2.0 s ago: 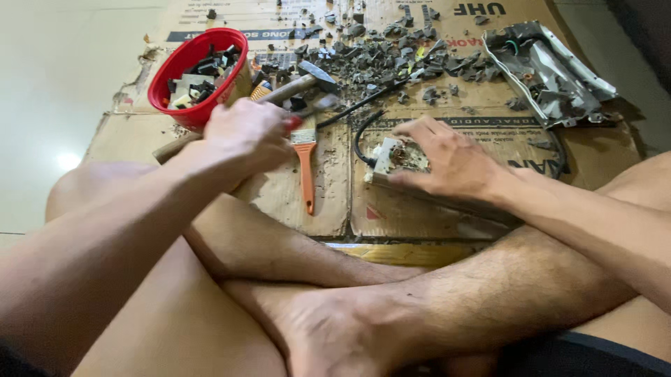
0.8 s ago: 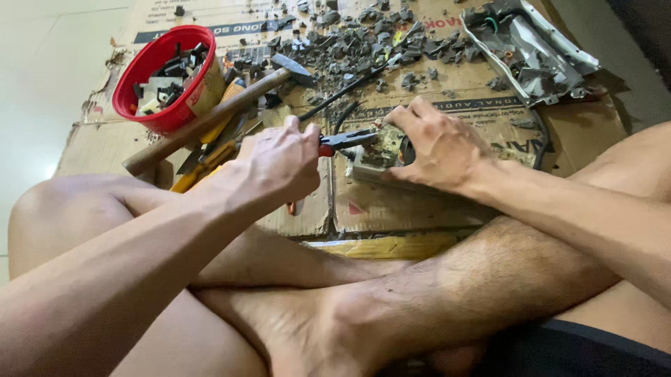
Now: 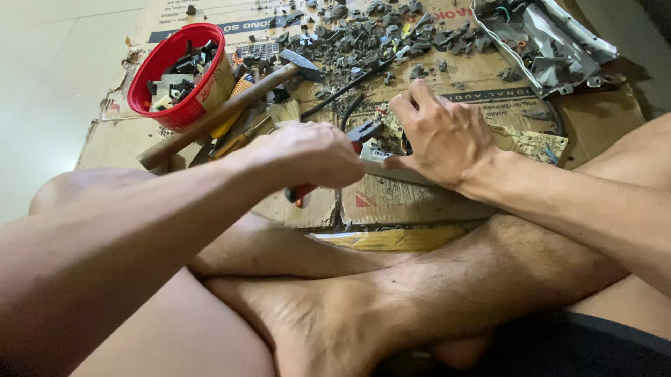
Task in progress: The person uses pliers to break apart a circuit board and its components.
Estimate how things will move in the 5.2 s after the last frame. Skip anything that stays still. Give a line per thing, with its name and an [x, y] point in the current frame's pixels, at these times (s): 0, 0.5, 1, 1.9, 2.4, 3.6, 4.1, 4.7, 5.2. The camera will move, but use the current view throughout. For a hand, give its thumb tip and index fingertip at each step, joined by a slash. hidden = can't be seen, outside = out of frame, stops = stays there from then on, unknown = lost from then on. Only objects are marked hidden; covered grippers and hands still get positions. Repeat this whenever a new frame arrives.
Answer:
red and black handled pliers: [341, 154] [346, 156] [340, 142] [325, 133] [343, 135] [330, 153] [339, 161] [356, 171] [377, 155]
beige circuit board: [467, 138] [466, 134] [461, 141] [451, 140] [448, 137] [441, 136] [445, 135] [443, 134] [457, 136]
left hand: [369, 160]/[330, 181] [340, 172]/[337, 171] [338, 165]/[321, 153] [330, 145]/[312, 134] [341, 164]/[331, 162] [356, 159]/[352, 158] [366, 153]/[360, 156] [371, 147]/[370, 152] [366, 127]/[369, 133]
right hand: [378, 163]/[403, 118] [394, 154]/[404, 116] [394, 152]/[399, 111] [377, 158]/[398, 119] [381, 155]/[399, 117] [378, 149]/[402, 116] [382, 142]/[397, 113] [380, 143]/[395, 109] [388, 146]/[393, 112]

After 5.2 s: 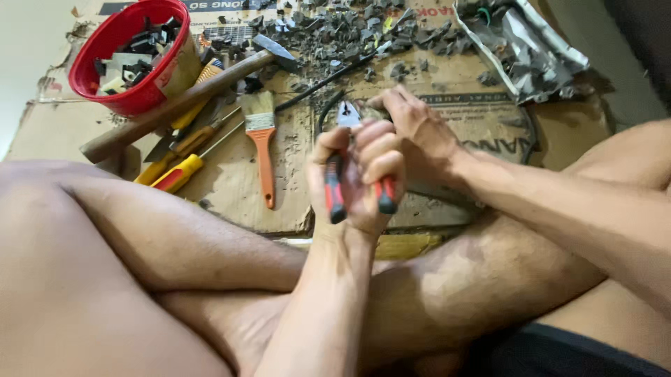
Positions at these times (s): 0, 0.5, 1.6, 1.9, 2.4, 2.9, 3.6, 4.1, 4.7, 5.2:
red and black handled pliers: [354, 162] [277, 161] [284, 182] [284, 182] [283, 167] [303, 179] [307, 175] [322, 176] [337, 180] [335, 185]
beige circuit board: [435, 141] [415, 142] [414, 159] [414, 159] [428, 140] [423, 138] [421, 140] [415, 140] [423, 144] [421, 145]
left hand: [344, 131]/[347, 137] [287, 136]/[316, 138] [308, 176]/[308, 172] [305, 173]/[294, 173] [307, 173]/[306, 174] [333, 163]/[329, 175] [333, 177]/[334, 182] [340, 149]/[347, 152] [333, 148]/[342, 149] [320, 153]/[333, 154]
right hand: [365, 149]/[371, 113] [358, 152]/[377, 117] [358, 123]/[354, 116] [370, 116]/[372, 110] [361, 164]/[393, 108] [369, 162]/[386, 111] [361, 154]/[375, 112] [365, 146]/[374, 120] [370, 152]/[366, 119] [373, 170]/[366, 123]

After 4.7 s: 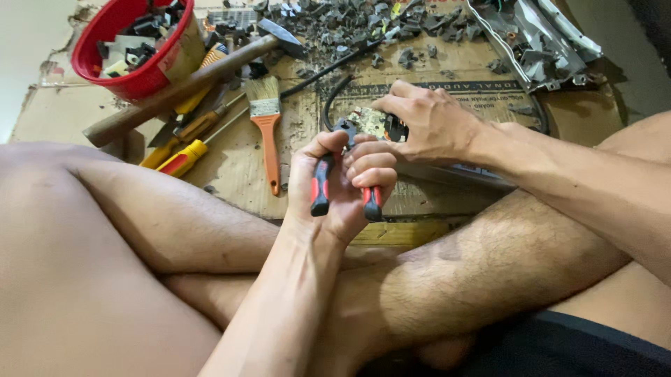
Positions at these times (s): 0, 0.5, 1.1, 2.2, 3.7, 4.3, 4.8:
red and black handled pliers: [345, 168] [344, 173] [339, 188] [299, 148] [295, 149] [307, 152] [311, 151]
beige circuit board: [432, 134] [429, 134] [430, 136] [426, 140] [427, 151] [437, 144] [445, 147]
left hand: [341, 135]/[351, 136] [329, 140]/[342, 141] [377, 170]/[367, 174] [299, 163]/[287, 157] [298, 166]/[291, 145] [304, 176]/[304, 149] [306, 174]/[309, 144]
right hand: [378, 142]/[374, 108] [380, 160]/[373, 112] [365, 158]/[371, 109] [358, 111]/[362, 107] [358, 122]/[354, 121] [355, 146]/[357, 107] [391, 167]/[389, 128]

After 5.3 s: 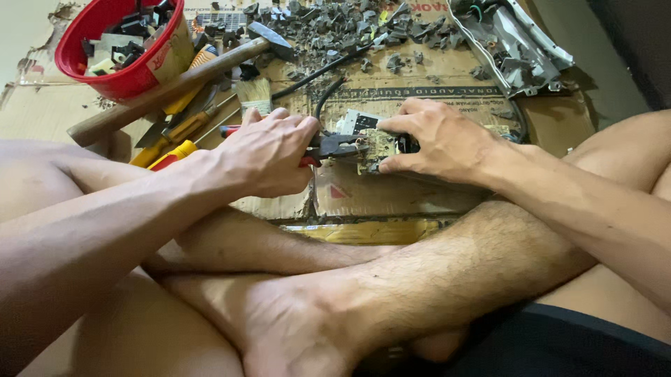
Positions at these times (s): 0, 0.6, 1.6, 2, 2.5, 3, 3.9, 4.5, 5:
red and black handled pliers: [309, 149] [314, 152] [306, 165] [310, 179] [348, 182] [346, 159] [299, 153] [283, 120] [283, 120]
beige circuit board: [435, 147] [434, 143] [440, 143] [438, 143] [437, 135] [446, 130] [446, 149] stops
small wire-wound component: [362, 145] [362, 140] [370, 138] hidden hidden hidden [404, 88] [371, 112] [355, 134]
left hand: [304, 173]/[304, 148] [307, 180]/[299, 167] [331, 162]/[321, 162] [351, 160]/[350, 169] [356, 137]/[358, 147] [377, 130]/[375, 130] [333, 137]/[330, 144] [364, 113]/[375, 130] [344, 142]/[359, 153]
right hand: [379, 169]/[382, 128] [381, 166]/[383, 128] [386, 158]/[384, 127] [382, 157]/[382, 127] [386, 152]/[389, 127] [397, 148]/[395, 117] [405, 91]/[410, 102] [375, 104]/[391, 107] [357, 135]/[360, 131]

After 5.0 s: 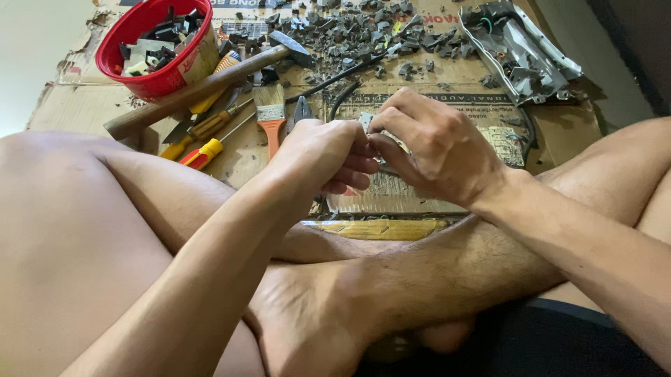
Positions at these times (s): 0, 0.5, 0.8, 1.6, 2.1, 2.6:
small wire-wound component: [369, 136] [369, 139] [376, 127] [372, 136] [366, 137] [382, 158]
left hand: [360, 142]/[373, 153] [360, 143]/[369, 166] [366, 127]/[363, 157] [363, 133]/[362, 141] [355, 131]/[363, 138] [370, 147]/[367, 153]
right hand: [372, 136]/[374, 133] [373, 138]/[387, 147] [381, 122]/[393, 147] [379, 130]/[369, 154] [376, 127]/[386, 165] [392, 149]/[399, 163]

